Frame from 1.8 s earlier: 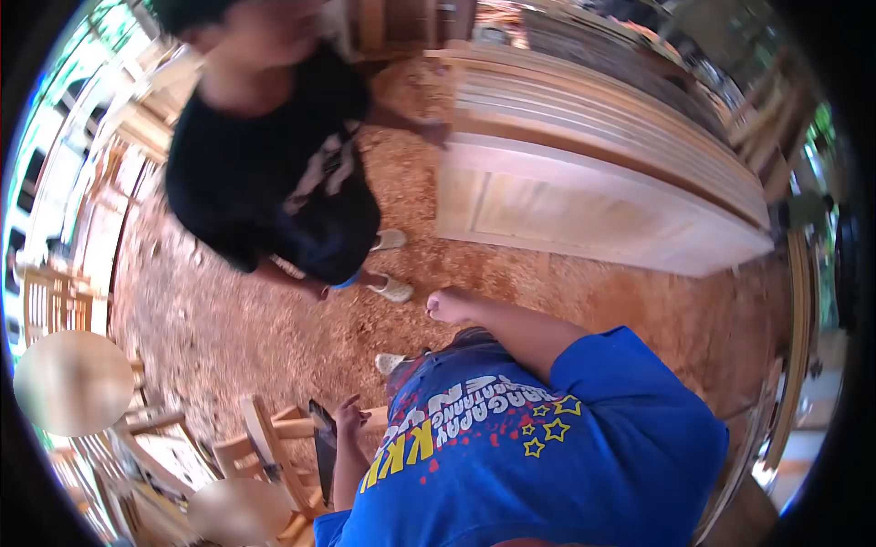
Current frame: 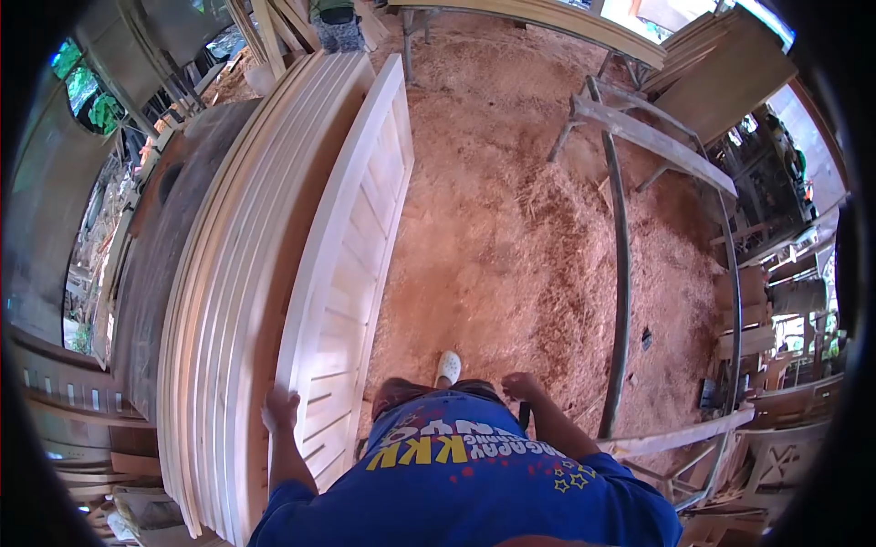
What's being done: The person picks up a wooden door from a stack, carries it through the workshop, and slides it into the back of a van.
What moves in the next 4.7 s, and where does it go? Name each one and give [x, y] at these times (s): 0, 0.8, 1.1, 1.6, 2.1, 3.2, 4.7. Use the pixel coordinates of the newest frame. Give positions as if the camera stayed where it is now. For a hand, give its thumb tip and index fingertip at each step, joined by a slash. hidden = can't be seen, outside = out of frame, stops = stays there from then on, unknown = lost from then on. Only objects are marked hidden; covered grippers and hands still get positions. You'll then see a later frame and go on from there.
pale wooden panel door: [342, 260] [381, 121] [389, 90] [361, 93] [367, 89] [412, 56] [401, 61]
left hand: [298, 397]/[275, 388] [363, 140]/[344, 139] [382, 106]/[364, 109] [385, 101]/[370, 106] [392, 60]/[386, 68] [397, 52]/[397, 62] [485, 105]/[490, 114]
right hand: [500, 389]/[501, 389] [535, 246]/[536, 247] [534, 187]/[535, 190] [471, 69]/[470, 71] [392, 67]/[403, 74] [352, 34]/[337, 31] [410, 60]/[393, 65]

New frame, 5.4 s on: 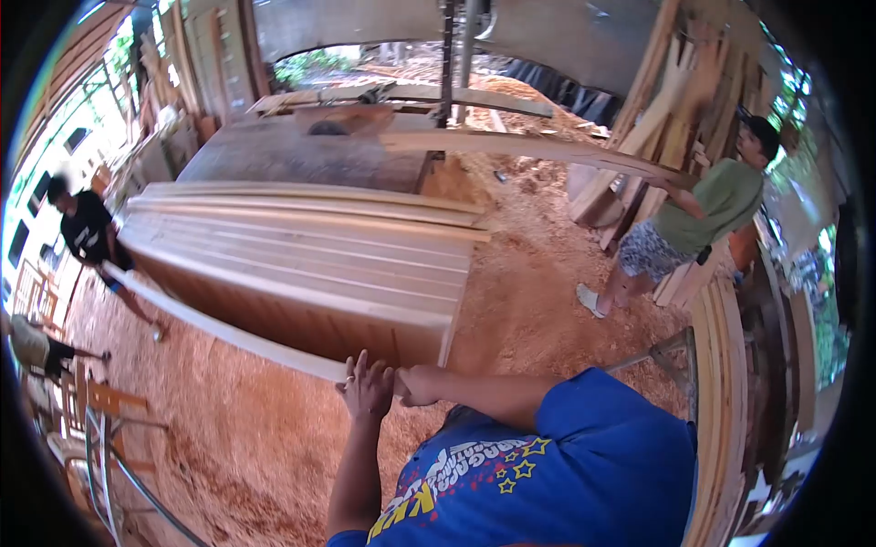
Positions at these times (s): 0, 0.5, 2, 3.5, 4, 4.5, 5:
pale wooden panel door: [233, 336] [265, 319] [264, 322] [259, 321] [253, 326] [278, 323] [292, 333]
left hand: [388, 375]/[377, 366] [389, 358]/[382, 361] [387, 360]/[383, 362] [384, 357]/[387, 358] [382, 356]/[381, 352] [386, 357]/[342, 361] [393, 358]/[349, 370]
right hand: [406, 393]/[401, 366] [669, 312]/[635, 313] [477, 393]/[479, 373] [471, 355]/[465, 348] [517, 381]/[521, 376] [556, 332]/[556, 333] [570, 316]/[574, 320]

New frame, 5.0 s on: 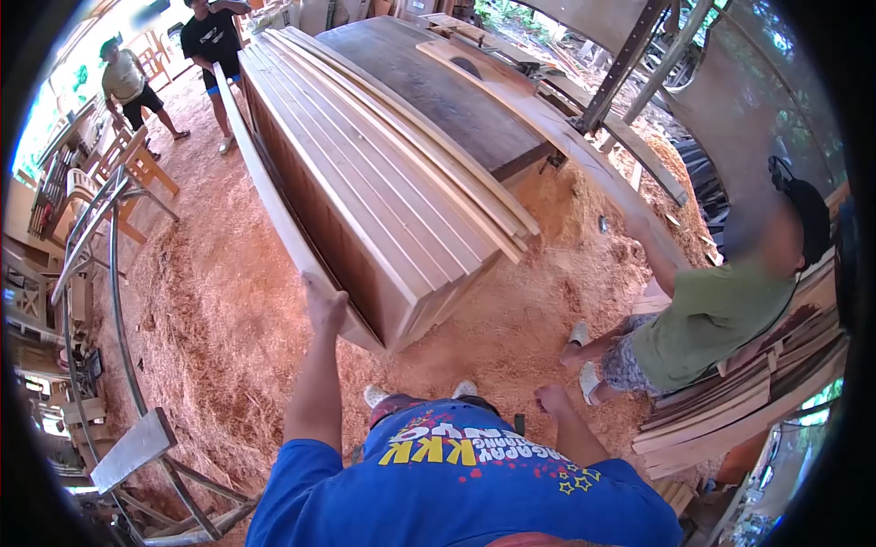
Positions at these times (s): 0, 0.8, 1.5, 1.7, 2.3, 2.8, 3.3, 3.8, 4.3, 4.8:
pale wooden panel door: [278, 212] [283, 193] [298, 172] [294, 170] [290, 175] [286, 176] [289, 174] [294, 171] stops
single thin wooden strip: [418, 120] [418, 120] [413, 96] [423, 81] [432, 80] [451, 66] stops
bundle of long wooden slats: [404, 133] [404, 133] [404, 133] [404, 133] [404, 133] [404, 133] [392, 124] [406, 116] [421, 105] [421, 88]
right hand: [533, 394]/[533, 400] [476, 213]/[489, 195] [498, 178]/[506, 179] [501, 164]/[506, 171] [517, 177]/[525, 177] [474, 207]/[486, 187] [469, 205]/[479, 193] [476, 184]/[478, 179] [497, 173]/[497, 169] [502, 169]/[501, 165]

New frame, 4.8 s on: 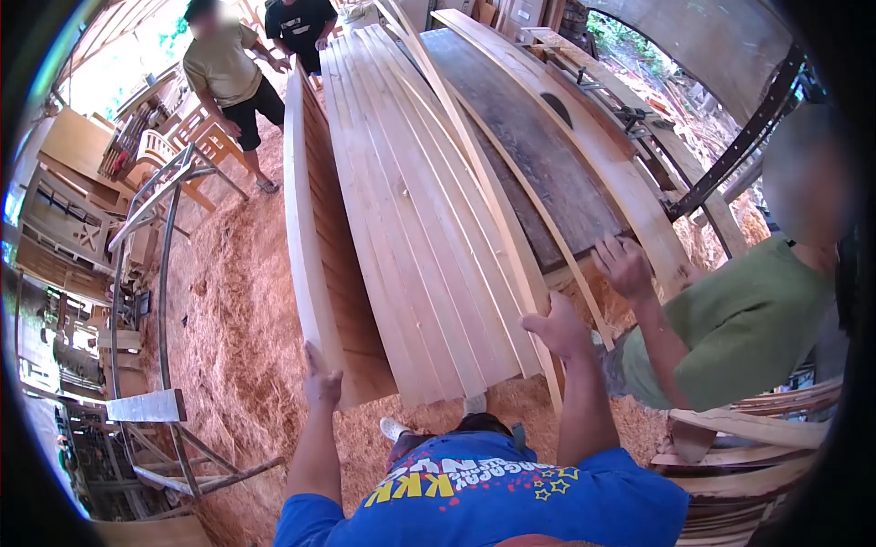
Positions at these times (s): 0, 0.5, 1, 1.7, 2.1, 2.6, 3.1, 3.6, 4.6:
pale wooden panel door: [312, 232] [315, 231] [317, 231] [320, 228] [320, 224] [316, 227] [318, 233] [312, 244] [270, 256]
bundle of long wooden slats: [472, 157] [482, 144] [492, 152] [502, 165] [506, 167] [521, 149] [517, 145] [513, 155] [513, 155]
right hand: [527, 321]/[536, 302] [542, 341]/[550, 313] [581, 347]/[590, 319] [595, 350]/[610, 328] [595, 345]/[610, 324] [614, 342]/[629, 321] [624, 337]/[639, 317] [530, 367]/[545, 348] [344, 435]/[346, 417]

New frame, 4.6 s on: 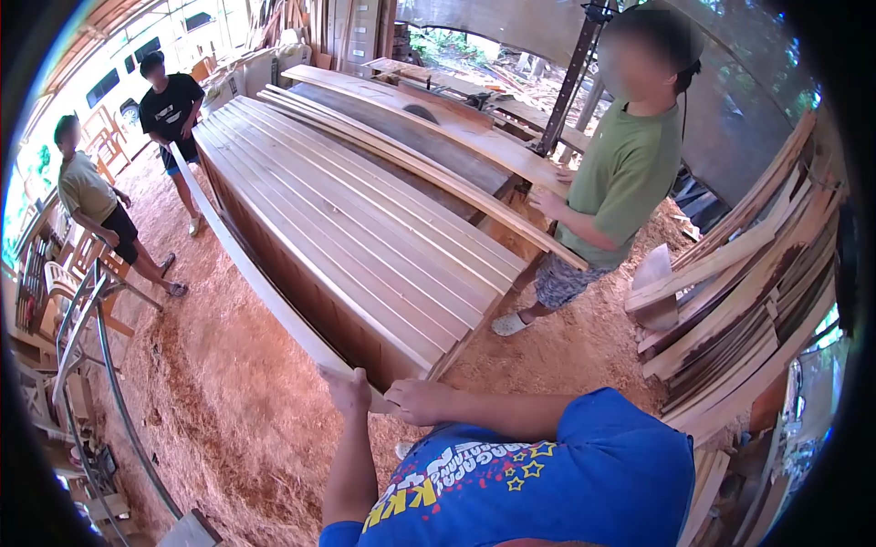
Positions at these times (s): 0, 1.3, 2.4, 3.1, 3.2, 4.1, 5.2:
pale wooden panel door: [253, 280] [242, 284] [291, 346] [352, 336] [352, 335] [267, 315] [140, 285]
left hand: [359, 373]/[316, 368] [269, 345]/[237, 349] [363, 450]/[367, 454] [376, 398]/[386, 394] [373, 398]/[383, 392] [334, 425]/[350, 425] [243, 433]/[259, 424]
right hand: [401, 413]/[391, 398] [350, 411]/[348, 360] [357, 396]/[363, 360] [386, 386]/[403, 353] [389, 385]/[406, 352] [337, 390]/[347, 345] [96, 401]/[56, 358]

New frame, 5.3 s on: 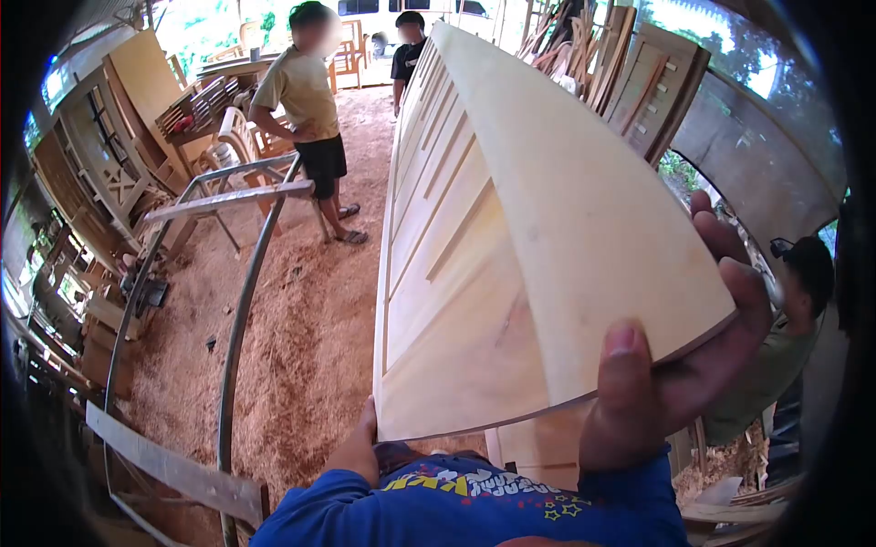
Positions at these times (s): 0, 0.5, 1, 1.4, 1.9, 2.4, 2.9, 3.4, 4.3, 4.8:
pale wooden panel door: [452, 191] [389, 138] [380, 106] [390, 88] [375, 69] [378, 49] [385, 42] [384, 36] [382, 30] [380, 25]
left hand: [371, 394]/[391, 397] [342, 324]/[362, 330] [352, 276]/[369, 281] [370, 223]/[385, 230] [366, 172]/[379, 177] [367, 139]/[377, 143] [380, 114]/[388, 117] [372, 100]/[377, 102] [376, 78]/[380, 79] [376, 61]/[380, 62]
right hand: [631, 338]/[739, 254] [407, 122]/[454, 60] [382, 67]/[405, 34] [409, 33]/[419, 11] [372, 27]/[374, 12] [383, 20]/[387, 9] [393, 16]/[396, 9] [388, 14]/[391, 9] [381, 11]/[382, 7] [380, 10]/[380, 7]

